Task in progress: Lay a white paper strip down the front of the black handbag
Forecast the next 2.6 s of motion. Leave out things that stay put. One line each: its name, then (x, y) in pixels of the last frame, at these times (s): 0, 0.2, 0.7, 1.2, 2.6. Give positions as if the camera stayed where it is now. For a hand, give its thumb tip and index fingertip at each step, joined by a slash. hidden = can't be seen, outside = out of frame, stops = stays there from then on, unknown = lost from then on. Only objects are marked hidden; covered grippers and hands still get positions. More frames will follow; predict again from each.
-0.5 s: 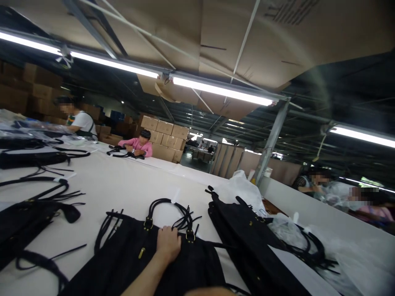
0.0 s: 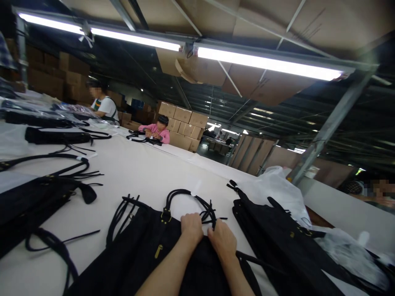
black handbag: (173, 267) (177, 262) (178, 266) (183, 270) (179, 276)
white paper strip: (188, 202) (188, 202) (188, 202) (188, 202) (202, 197)
left hand: (202, 226)/(198, 220) (200, 218)/(198, 217) (214, 226)/(213, 224) (187, 214)/(181, 203) (163, 172)/(179, 172)
right hand: (214, 229)/(214, 227) (216, 222)/(214, 224) (220, 216)/(225, 219) (230, 218)/(227, 209) (201, 227)/(198, 220)

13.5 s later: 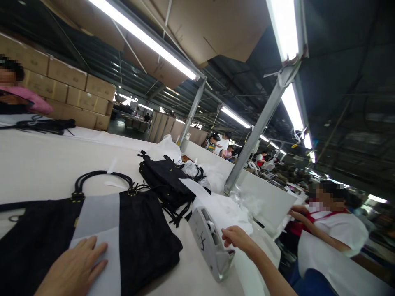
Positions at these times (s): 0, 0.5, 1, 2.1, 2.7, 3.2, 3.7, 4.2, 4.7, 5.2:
white paper strip: (100, 234) (100, 241) (96, 250) (97, 239) (96, 238) (95, 238) (94, 239) (96, 245) (100, 243) (98, 246)
piece of clear tape: hidden (236, 254) (151, 277) (111, 235) (112, 234) (112, 236) (112, 235) hidden hidden hidden
piece of clear tape: hidden hidden hidden hidden hidden hidden hidden hidden (224, 249) (233, 267)
left hand: (103, 257)/(107, 251) (104, 255)/(106, 252) (101, 264)/(105, 258) (108, 259)/(112, 247) (110, 258)/(113, 241) (108, 260)/(113, 241) (106, 259)/(114, 242) (93, 267)/(103, 244) (92, 270)/(97, 259) (92, 271)/(98, 272)
right hand: (223, 230)/(224, 243) (238, 253)/(241, 260) (152, 256)/(152, 267) (109, 228)/(111, 232) (113, 226)/(113, 230) (109, 239)/(115, 221) (109, 239)/(116, 221) (191, 206)/(192, 211) (220, 235)/(223, 246) (237, 273)/(244, 287)

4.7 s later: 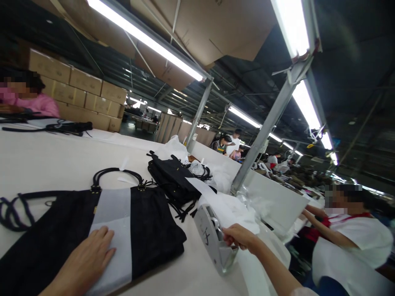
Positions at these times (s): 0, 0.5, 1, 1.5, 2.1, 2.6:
piece of clear tape: (227, 243) (236, 261) (134, 242) (96, 231) (99, 226) (98, 233)
left hand: (108, 250)/(112, 242) (108, 250)/(113, 253) (111, 264)/(110, 248) (113, 264)/(109, 253) (115, 266)/(110, 253) (110, 257)/(110, 256)
right hand: (223, 231)/(226, 241) (240, 266)/(246, 280) (137, 233)/(136, 240) (98, 221)/(99, 226) (102, 217)/(102, 223) (99, 229)/(109, 213)

